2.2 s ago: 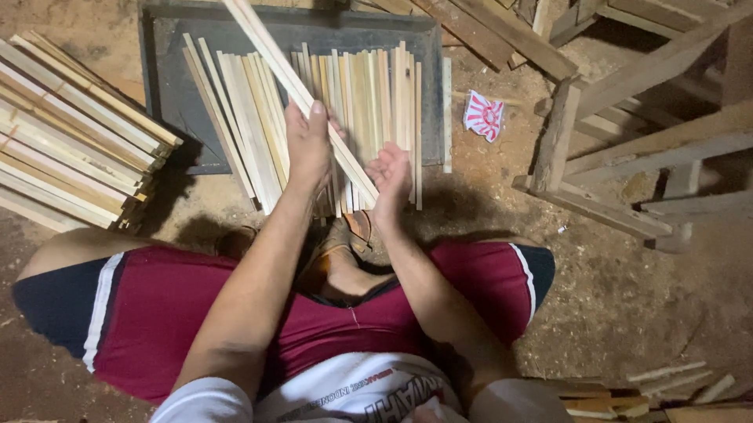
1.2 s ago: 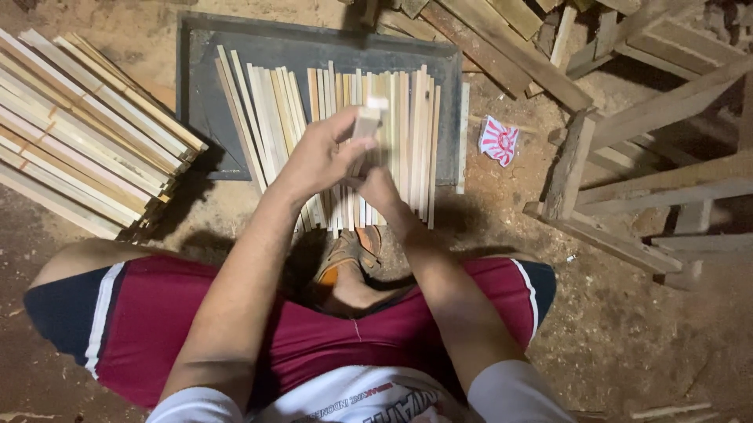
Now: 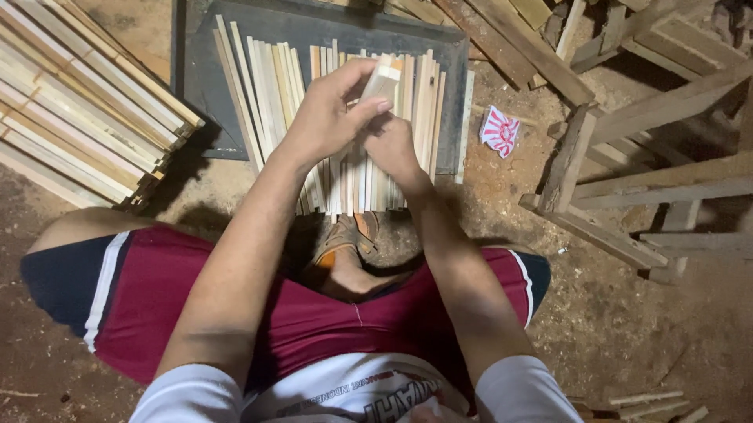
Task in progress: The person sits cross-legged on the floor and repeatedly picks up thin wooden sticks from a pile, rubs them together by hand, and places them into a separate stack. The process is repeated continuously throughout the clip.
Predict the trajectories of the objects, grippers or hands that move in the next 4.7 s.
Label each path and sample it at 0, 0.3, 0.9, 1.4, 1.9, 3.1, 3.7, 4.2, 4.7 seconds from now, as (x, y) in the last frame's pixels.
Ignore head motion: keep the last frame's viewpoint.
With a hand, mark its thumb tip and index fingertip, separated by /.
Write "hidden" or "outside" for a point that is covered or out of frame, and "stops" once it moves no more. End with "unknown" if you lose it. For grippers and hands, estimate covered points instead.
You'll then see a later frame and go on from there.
bundle of pale wooden sticks: (372, 103) (366, 100) (395, 143) (401, 158) (391, 154) (359, 154) (328, 145) (339, 140) (306, 123)
thin orange rubber band: hidden hidden hidden hidden hidden hidden (367, 136) (334, 115) (295, 90)
left hand: (386, 103)/(390, 75) (379, 104)/(380, 85) (421, 110)/(417, 120) (426, 141)/(422, 147) (412, 136)/(407, 144) (375, 145)/(377, 151) (357, 137)/(355, 131) (371, 143)/(359, 132) (322, 85)/(307, 72)
right hand: (361, 125)/(359, 134) (341, 137)/(344, 136) (369, 177)/(381, 181) (472, 170)/(469, 174) (463, 158)/(465, 159) (425, 90)/(416, 63) (401, 123)/(403, 126) (361, 142)/(350, 143) (336, 194)/(325, 197)

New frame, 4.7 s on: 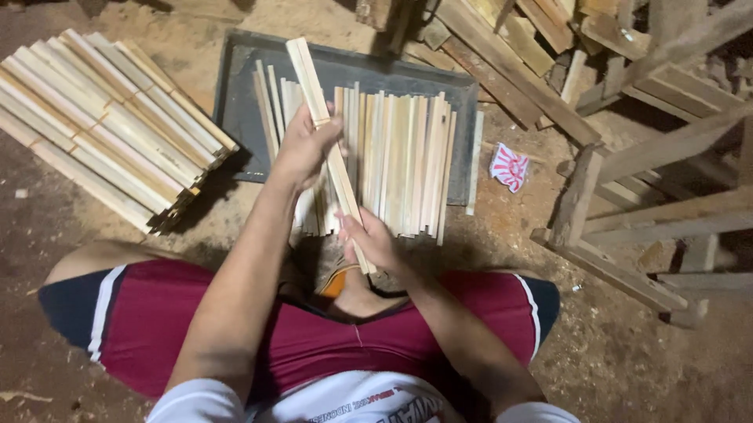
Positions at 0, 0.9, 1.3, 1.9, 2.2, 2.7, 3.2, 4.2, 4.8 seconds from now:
bundle of pale wooden sticks: (329, 150) (302, 148) (284, 142) (270, 133) (253, 141) (131, 138) (70, 139) hidden hidden
thin orange rubber band: (321, 122) (302, 148) hidden hidden hidden (147, 147) (85, 147) hidden hidden
left hand: (345, 118)/(333, 107) (278, 84)/(293, 106) (255, 95)/(271, 108) (256, 114)/(286, 127) (240, 123)/(261, 132) (98, 159)/(79, 155) (103, 172)/(82, 168) (255, 137)/(275, 141) (299, 175)/(305, 181)
right hand: (351, 216)/(341, 219) (333, 213)/(325, 213) (399, 181)/(368, 174) (309, 217)/(318, 191) (299, 214)/(304, 197) (193, 200)/(203, 194) (135, 193)/(140, 180) (247, 139)/(251, 116) (329, 216)/(342, 214)

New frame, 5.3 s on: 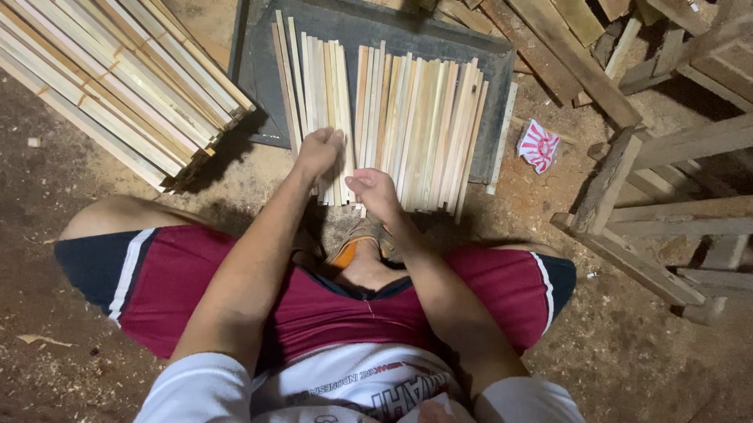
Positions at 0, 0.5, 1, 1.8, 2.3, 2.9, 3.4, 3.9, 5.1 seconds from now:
bundle of pale wooden sticks: hidden (289, 116) (297, 118) (336, 104) (331, 112) (301, 114) (305, 116) (306, 115) (333, 106)
left hand: (342, 133)/(335, 133) (292, 116)/(302, 122) (296, 117)/(308, 117) (338, 108)/(337, 105) (335, 110)/(340, 112) (289, 109)/(304, 108) (294, 110)/(308, 107) (298, 113)/(308, 113) (327, 109)/(342, 104)
right hand: (348, 179)/(354, 173) (342, 183)/(352, 180) (343, 176)/(352, 169) (347, 202)/(350, 179) (342, 206)/(343, 185) (368, 176)/(377, 173) (370, 173)/(375, 172) (379, 166)/(386, 169) (342, 168)/(350, 157)

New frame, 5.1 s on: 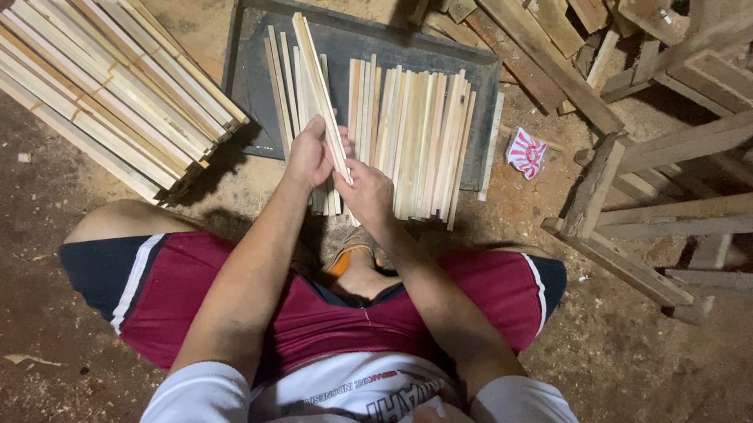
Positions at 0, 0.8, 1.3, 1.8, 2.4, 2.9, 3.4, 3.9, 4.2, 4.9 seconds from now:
bundle of pale wooden sticks: (326, 115) (330, 119) (352, 122) (406, 118) (397, 116) (386, 116) (425, 146) (376, 107) (445, 127) (422, 120)
left hand: (320, 118)/(335, 113) (338, 118)/(339, 120) (361, 118)/(365, 124) (418, 123)/(416, 123) (420, 132)/(413, 129) (395, 105)/(397, 106) (442, 152)/(442, 133) (352, 84)/(367, 88) (389, 114)/(411, 168) (439, 121)/(437, 124)
right hand: (336, 175)/(344, 164) (398, 177)/(411, 177) (406, 171)/(411, 165) (402, 178)/(415, 168) (379, 194)/(388, 195) (382, 197)/(398, 206) (394, 177)/(397, 180) (396, 165)/(412, 144) (439, 123)/(441, 118) (414, 133)/(413, 133)

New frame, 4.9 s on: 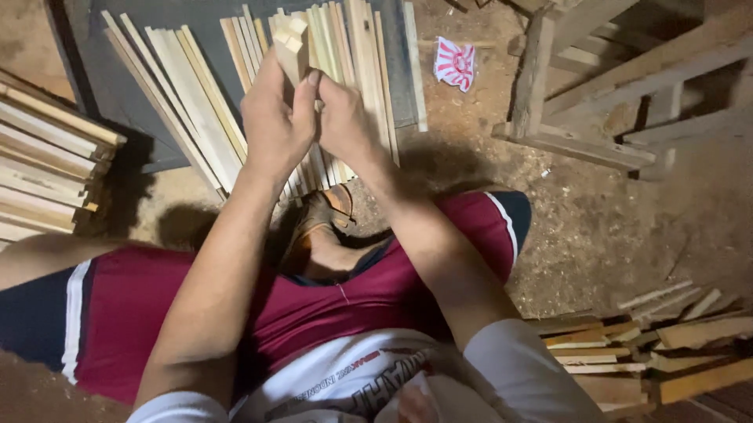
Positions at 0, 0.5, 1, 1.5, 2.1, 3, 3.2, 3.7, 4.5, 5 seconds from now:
bundle of pale wooden sticks: (296, 76) (265, 69) (258, 70) (257, 73) (321, 124) (327, 138) (330, 143) (319, 159) (277, 142) (297, 142)
thin orange rubber band: hidden hidden hidden hidden hidden hidden hidden hidden (333, 120) (285, 116)
left hand: (307, 73)/(308, 78) (275, 69)/(273, 63) (263, 66)/(245, 32) (267, 71)/(251, 44) (343, 82)/(347, 79) (350, 98)/(352, 89) (358, 105)/(360, 91) (348, 131)/(355, 137) (313, 113)/(311, 107) (323, 131)/(320, 114)
right hand: (299, 92)/(301, 92) (270, 101)/(273, 92) (271, 116)/(280, 128) (269, 126)/(279, 132) (426, 113)/(426, 132) (395, 97)/(397, 94) (372, 98)/(373, 95) (400, 52)/(377, 50) (362, 118)/(377, 128) (322, 126)/(312, 119)

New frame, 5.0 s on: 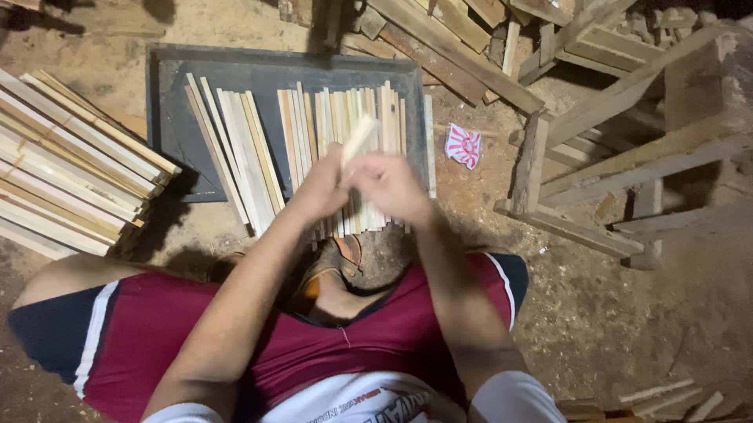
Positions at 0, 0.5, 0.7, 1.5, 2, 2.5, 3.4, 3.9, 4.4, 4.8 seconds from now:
bundle of pale wooden sticks: (329, 186) (303, 177) (283, 185) (303, 155) (251, 144) (348, 127) (291, 184) (242, 135) (115, 163) (29, 172)
thin orange rubber band: (321, 165) (278, 155) (259, 151) (250, 146) (244, 143) hidden hidden hidden (115, 163) hidden
left hand: (353, 179)/(352, 165) (296, 113)/(287, 112) (232, 81)/(238, 91) (315, 139)/(324, 167) (170, 121)/(196, 129) (332, 136)/(318, 119) (247, 112)/(263, 115) (243, 127)/(265, 145) (129, 159)/(111, 158) (55, 217)/(9, 225)
right hand: (353, 174)/(345, 168) (314, 238)/(318, 225) (308, 243)/(309, 224) (313, 213)/(316, 202) (381, 178)/(385, 179) (339, 147)/(343, 136) (291, 194)/(285, 196) (286, 212)/(291, 184) (189, 231)/(198, 218) (115, 230)/(133, 223)

